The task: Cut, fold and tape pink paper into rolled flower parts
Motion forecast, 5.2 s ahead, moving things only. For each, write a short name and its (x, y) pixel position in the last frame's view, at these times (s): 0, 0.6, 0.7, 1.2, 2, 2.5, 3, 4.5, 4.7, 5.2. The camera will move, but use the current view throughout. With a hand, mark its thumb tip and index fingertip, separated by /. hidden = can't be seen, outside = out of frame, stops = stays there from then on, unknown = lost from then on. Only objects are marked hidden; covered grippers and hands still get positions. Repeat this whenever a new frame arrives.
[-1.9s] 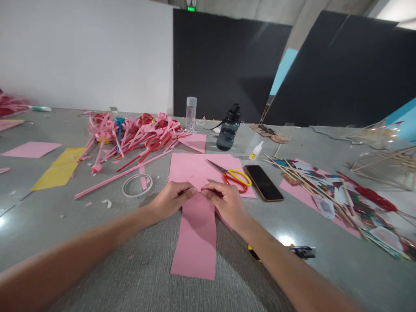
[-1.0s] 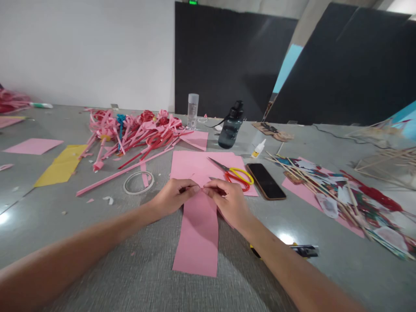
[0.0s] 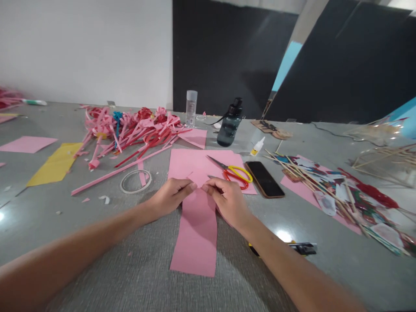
left hand: (195, 184)/(182, 196) (198, 188)/(198, 195) (197, 189)/(199, 194) (197, 190)/(200, 191) (196, 188)/(199, 189) (196, 189)/(198, 191) (195, 189)/(195, 196) (197, 188)/(200, 191) stops

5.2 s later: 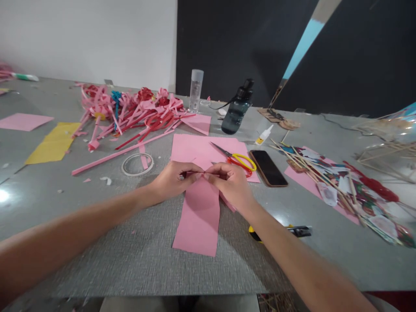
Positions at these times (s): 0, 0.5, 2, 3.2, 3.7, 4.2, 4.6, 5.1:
pink paper strip for rolling: (199, 211) (198, 209) (199, 209) (199, 205) (200, 204) stops
left hand: (199, 175)/(205, 175) (199, 174)/(204, 175) (199, 174)/(203, 173) (200, 174)/(203, 173) (200, 173)/(202, 173) (199, 172)/(202, 174) (199, 172)/(202, 173) (198, 171)/(200, 168)

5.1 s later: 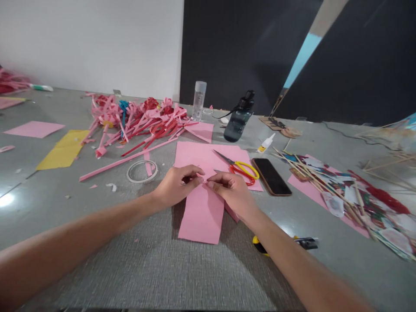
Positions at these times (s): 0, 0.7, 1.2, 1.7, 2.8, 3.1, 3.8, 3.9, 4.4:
pink paper strip for rolling: (203, 210) (204, 204) (204, 202) (206, 203) (206, 196) (205, 193) (206, 192) (206, 191) (207, 188)
left hand: (201, 178)/(203, 176) (200, 181)/(204, 175) (199, 181)/(203, 175) (200, 179)/(204, 173) (203, 178)/(200, 186) (203, 180)/(202, 185) stops
right hand: (207, 182)/(206, 183) (208, 179)/(207, 190) (208, 180)/(205, 189) (207, 183)/(204, 186) (207, 181)/(203, 184) (209, 179)/(208, 188) (208, 181)/(217, 195) (207, 182)/(212, 193) (210, 183)/(215, 195)

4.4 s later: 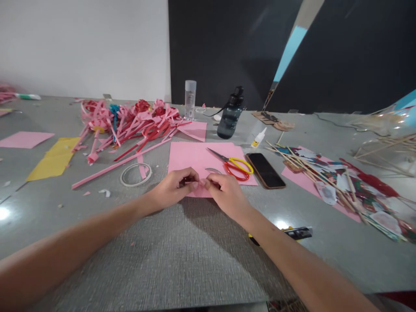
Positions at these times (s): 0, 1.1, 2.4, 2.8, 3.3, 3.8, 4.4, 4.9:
pink paper strip for rolling: (201, 186) (203, 184) (197, 168) (197, 170) (201, 176) (201, 179) (202, 185) (201, 185)
left hand: (197, 182)/(198, 185) (197, 181)/(198, 185) (188, 168)/(189, 169) (189, 170)/(189, 172) (194, 175)/(194, 178) (194, 178)/(195, 179) (198, 187)/(201, 185) (200, 190)/(196, 187)
right hand: (203, 181)/(209, 192) (203, 177)/(212, 191) (206, 179)/(203, 159) (205, 182)/(200, 163) (209, 175)/(210, 176) (208, 179)/(209, 177) (208, 186)/(207, 183) (199, 193)/(200, 186)

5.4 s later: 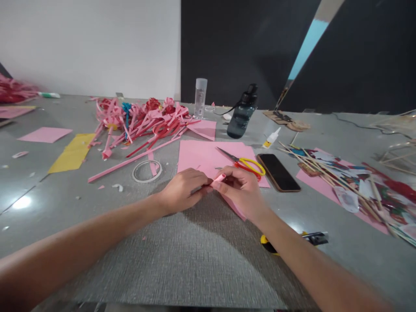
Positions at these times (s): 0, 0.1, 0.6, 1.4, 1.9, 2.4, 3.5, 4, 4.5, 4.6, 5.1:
pink paper strip for rolling: (218, 179) (218, 179) (215, 177) (212, 180) (211, 180) (200, 167) (197, 164) (195, 165) (197, 165) (198, 165) (184, 161)
white tape roll: hidden hidden hidden hidden hidden hidden (224, 179) (220, 176) (232, 161) stops
flat pink paper offcut: (234, 206) (234, 206) (234, 206) (234, 206) (234, 206) (211, 178) (214, 172) (210, 174) (216, 173) (215, 173) (212, 171)
left hand: (210, 188)/(208, 192) (210, 188)/(206, 191) (211, 188)/(208, 190) (210, 186)/(204, 194) (208, 182)/(204, 192) (198, 166)/(196, 176) (196, 163)/(192, 174) (193, 163)/(196, 150) (200, 167)/(200, 164) (199, 166)/(198, 157) (190, 160)/(179, 155)
right hand: (213, 183)/(217, 183) (213, 182)/(216, 182) (211, 180)/(214, 184) (212, 179)/(212, 186) (216, 176)/(213, 174) (226, 185)/(212, 182) (235, 183)/(222, 182) (230, 181)/(226, 181) (235, 166)/(232, 167) (234, 166)/(231, 166) (234, 164)/(227, 157)

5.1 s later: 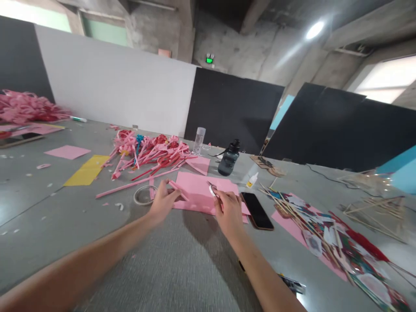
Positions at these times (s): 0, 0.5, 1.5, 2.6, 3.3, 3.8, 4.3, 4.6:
pink paper strip for rolling: (179, 191) (185, 203) (183, 212) (190, 209) (194, 211) (195, 209) stops
white tape roll: (214, 193) (210, 195) (204, 230) (192, 240) (196, 238) stops
flat pink paper offcut: (200, 202) (220, 188) (219, 193) stops
left hand: (184, 190)/(176, 185) (187, 199)/(185, 196) (184, 199)/(184, 182) (189, 212)/(197, 202) (191, 212)/(199, 204) (194, 212)/(199, 203) (195, 212)/(200, 202) (197, 213)/(199, 201)
right hand: (217, 198)/(212, 191) (214, 201)/(205, 190) (206, 209)/(206, 209) (196, 214)/(195, 214) (200, 208)/(199, 207) (200, 206)/(202, 207) stops

